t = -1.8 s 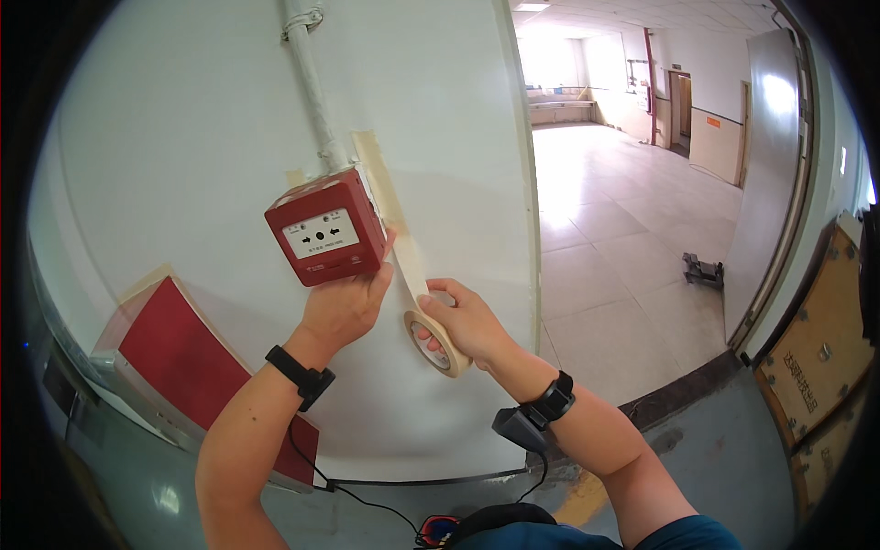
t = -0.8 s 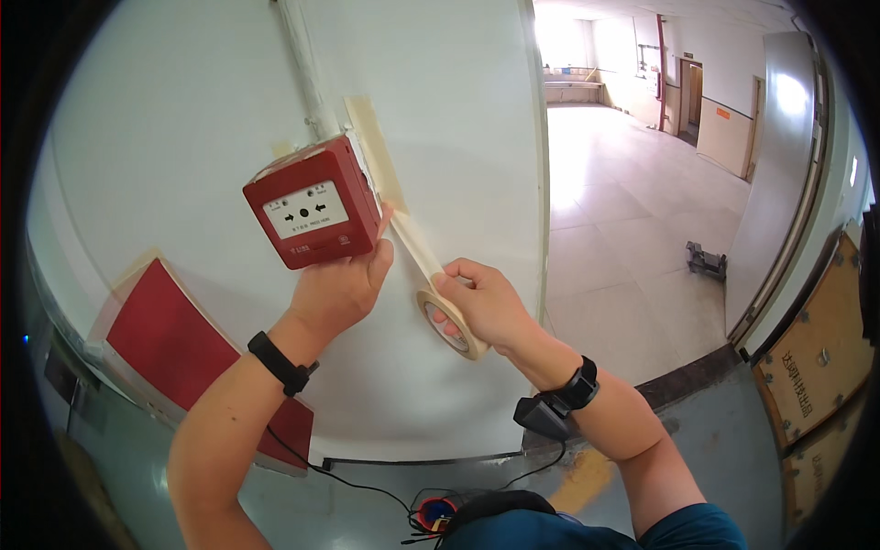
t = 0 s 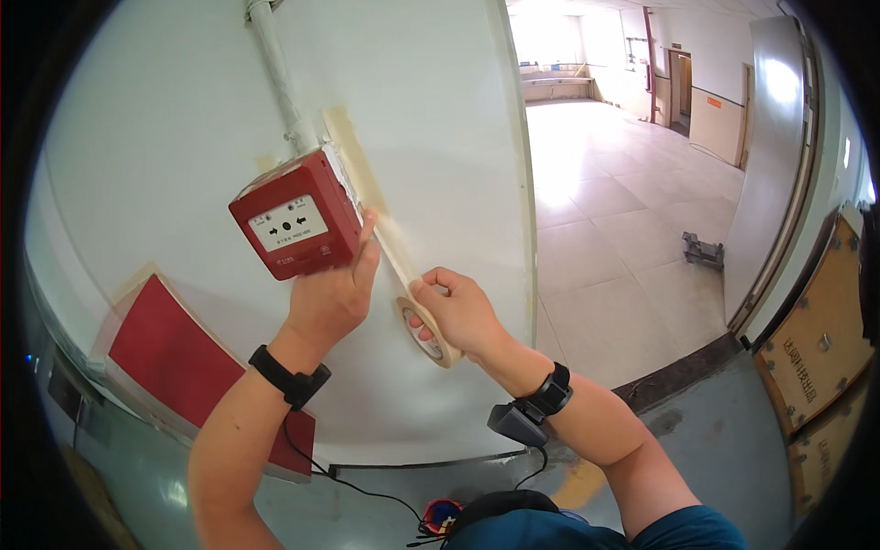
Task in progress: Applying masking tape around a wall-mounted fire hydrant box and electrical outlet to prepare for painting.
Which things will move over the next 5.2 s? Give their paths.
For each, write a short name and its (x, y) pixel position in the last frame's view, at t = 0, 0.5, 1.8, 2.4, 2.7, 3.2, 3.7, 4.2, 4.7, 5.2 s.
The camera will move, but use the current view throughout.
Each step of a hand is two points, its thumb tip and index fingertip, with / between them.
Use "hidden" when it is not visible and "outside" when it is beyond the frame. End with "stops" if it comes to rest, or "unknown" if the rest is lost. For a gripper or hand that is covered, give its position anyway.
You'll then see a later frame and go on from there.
roll of beige masking tape: (426, 331) (424, 331) (425, 412) (464, 419) (450, 435) (456, 440) (494, 415) (495, 393) (452, 398) (506, 371)
left hand: (359, 262)/(365, 248) (372, 260)/(381, 245) (363, 279)/(375, 262) (380, 367)/(378, 331) (400, 420)/(395, 395) (389, 416)/(387, 407) (412, 410)/(411, 394) (380, 403)/(384, 389) (351, 417)/(356, 403) (408, 403)/(405, 386)
right hand: (415, 281)/(413, 297) (413, 280)/(410, 294) (405, 397)/(407, 404) (443, 404)/(445, 408) (429, 424)/(435, 428) (434, 435)/(436, 434) (467, 428)/(456, 393) (469, 413)/(455, 382) (439, 421)/(430, 394) (493, 398)/(484, 376)

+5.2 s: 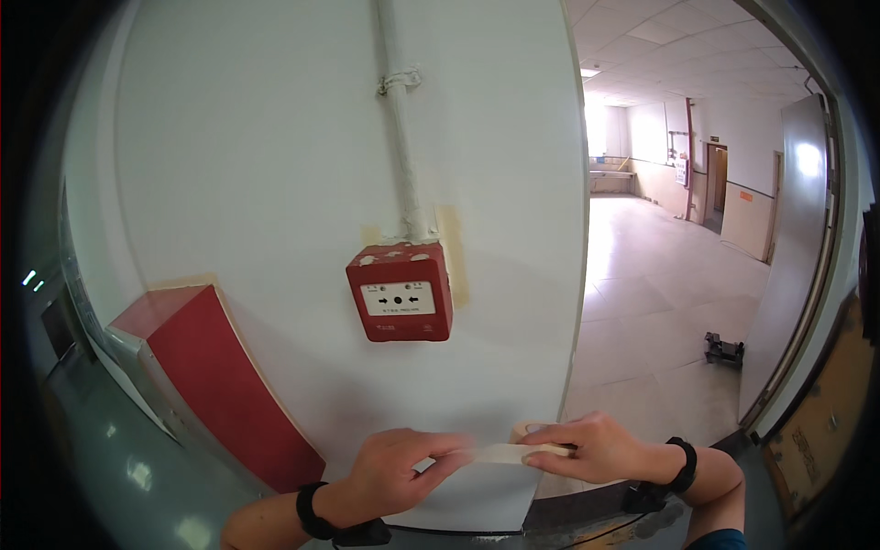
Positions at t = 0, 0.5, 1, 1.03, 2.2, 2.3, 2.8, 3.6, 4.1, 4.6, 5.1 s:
roll of beige masking tape: (545, 443) (578, 429) (577, 422) (575, 423) (433, 439) (431, 436) (469, 450) (445, 477) (416, 490) (410, 509) (394, 497)
left hand: (463, 458)/(465, 444) (511, 464)/(500, 445) (497, 460)/(498, 449) (493, 460)/(493, 449) (336, 431)/(334, 425) (336, 422)/(335, 418) (353, 419)/(353, 408) (373, 425)/(374, 416) (388, 450)/(385, 443) (383, 479)/(376, 475) (380, 472)/(372, 468)
right hand: (531, 463)/(525, 445) (570, 455)/(558, 439) (568, 448)/(557, 431) (566, 448)/(555, 431) (428, 469)/(431, 446) (423, 461)/(427, 439) (449, 468)/(457, 445) (426, 466)/(427, 454) (449, 465)/(442, 446) (465, 260)/(445, 236) (469, 267)/(434, 229)

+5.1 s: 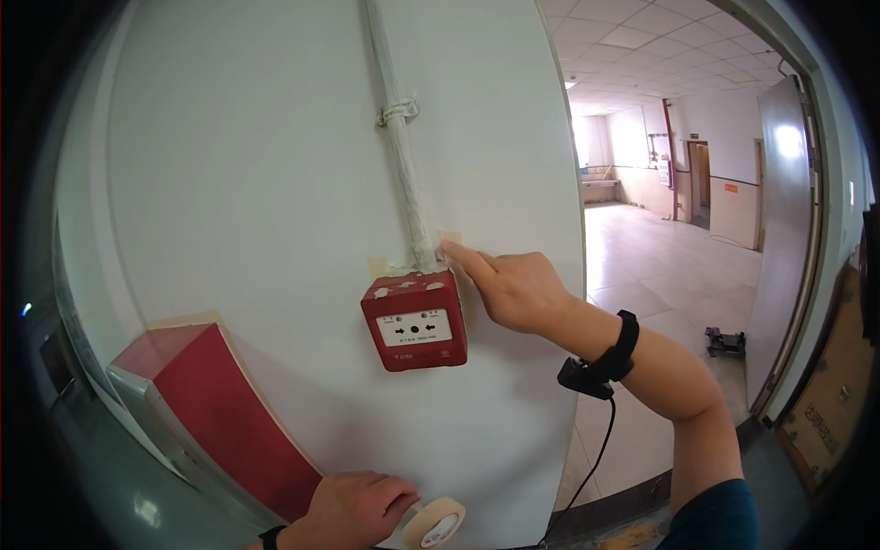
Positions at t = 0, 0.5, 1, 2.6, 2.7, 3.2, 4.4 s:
roll of beige masking tape: (435, 524) (447, 526) (449, 530) (423, 521) (423, 521) (405, 501) (401, 492)
left hand: (417, 500)/(407, 497) (415, 499)/(406, 496) (417, 501)/(407, 498) (424, 525)/(426, 498) (423, 524)/(425, 497) (408, 502)/(416, 483) (399, 473)/(412, 468)
right hand: (487, 281)/(450, 245) (484, 277)/(454, 246) (494, 290)/(467, 262) (394, 478)/(401, 472) (393, 479)/(400, 473) (400, 472)/(396, 465) (432, 461)/(434, 448)

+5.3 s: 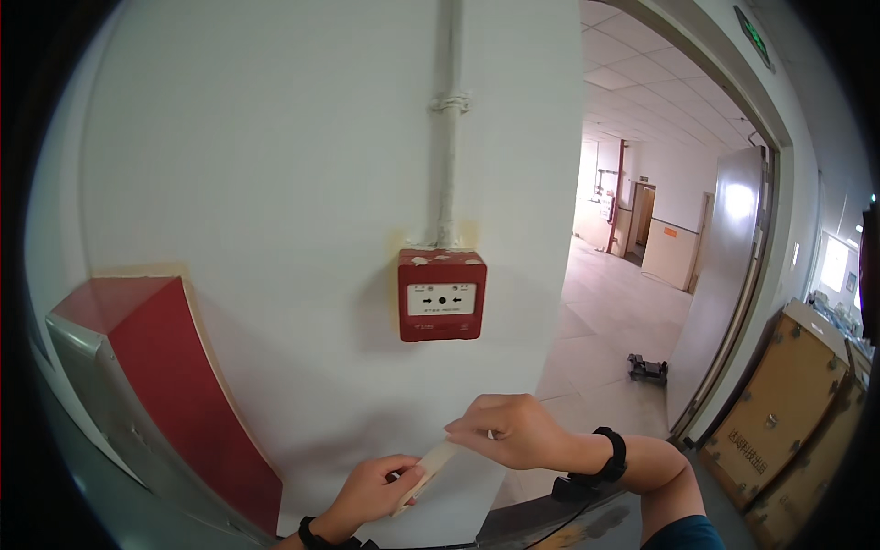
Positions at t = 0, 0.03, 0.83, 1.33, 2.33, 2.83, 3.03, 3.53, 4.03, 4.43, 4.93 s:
roll of beige masking tape: (408, 491) (408, 490) (431, 493) (489, 522) (484, 506) (488, 509) (491, 517) (520, 488) (604, 281) (568, 220) (544, 203)
left hand: (422, 470)/(427, 469) (421, 469)/(426, 469) (437, 481)/(428, 479) (477, 513)/(472, 510) (477, 490)/(477, 481) (477, 493)/(480, 494) (475, 498)/(480, 498) (471, 477)/(471, 469) (371, 375)/(383, 363) (364, 238)/(370, 226) (401, 200)/(405, 196)
right hand: (458, 438)/(453, 432) (459, 438)/(454, 431) (491, 433)/(485, 427) (516, 463)/(500, 458) (490, 507)/(486, 480) (485, 511)/(481, 477) (485, 511)/(474, 493) (503, 480)/(505, 485) (572, 257)/(587, 264) (511, 204)/(561, 206) (501, 191)/(534, 180)

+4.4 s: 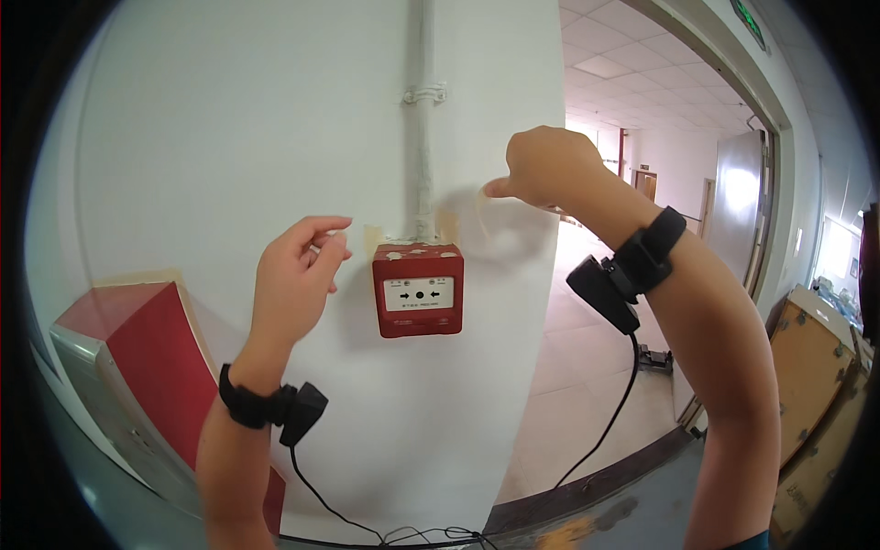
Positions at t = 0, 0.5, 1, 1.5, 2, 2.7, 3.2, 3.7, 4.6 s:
roll of beige masking tape: (553, 206) (528, 189) (505, 174) (562, 179) (552, 193) (574, 250) (588, 244) (581, 250) (559, 215)
left hand: (338, 236)/(346, 223) (378, 195)/(383, 190) (394, 190)/(398, 186) (401, 183)/(409, 178) (405, 170)/(401, 161) (454, 192)/(468, 150) (492, 196)/(499, 157) (473, 208)/(468, 162) (394, 187)/(400, 187)
right hand: (492, 193)/(546, 191) (482, 179)/(516, 166) (488, 170)/(515, 157) (516, 175)/(534, 166) (505, 181)/(532, 179) (512, 222)/(516, 181) (541, 216)/(531, 200) (511, 217)/(520, 221) (499, 196)/(519, 202)

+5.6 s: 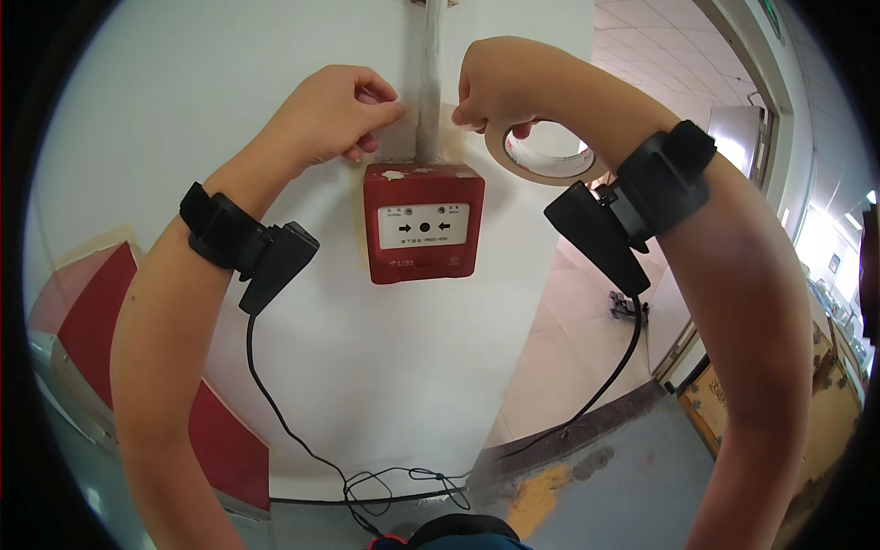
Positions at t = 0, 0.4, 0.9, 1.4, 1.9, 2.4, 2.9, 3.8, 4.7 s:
roll of beige masking tape: (545, 148) (540, 148) (530, 150) (531, 155) (533, 169) (546, 175) (548, 124) (503, 143) (502, 150)
left hand: (402, 109)/(390, 109) (396, 106)/(386, 89) (402, 107)/(382, 103) (397, 107)/(376, 108) (388, 108)/(373, 109) (389, 109)/(372, 111) (378, 105)/(362, 108) (349, 129)/(336, 130) (345, 141)/(327, 119)
right hand: (475, 115)/(496, 123) (471, 113)/(489, 121) (464, 110)/(482, 117) (487, 120)/(487, 126) (460, 131)/(493, 107) (582, 127)/(547, 142) (527, 130)/(512, 103) (474, 152)/(499, 118) (474, 162)/(503, 129)

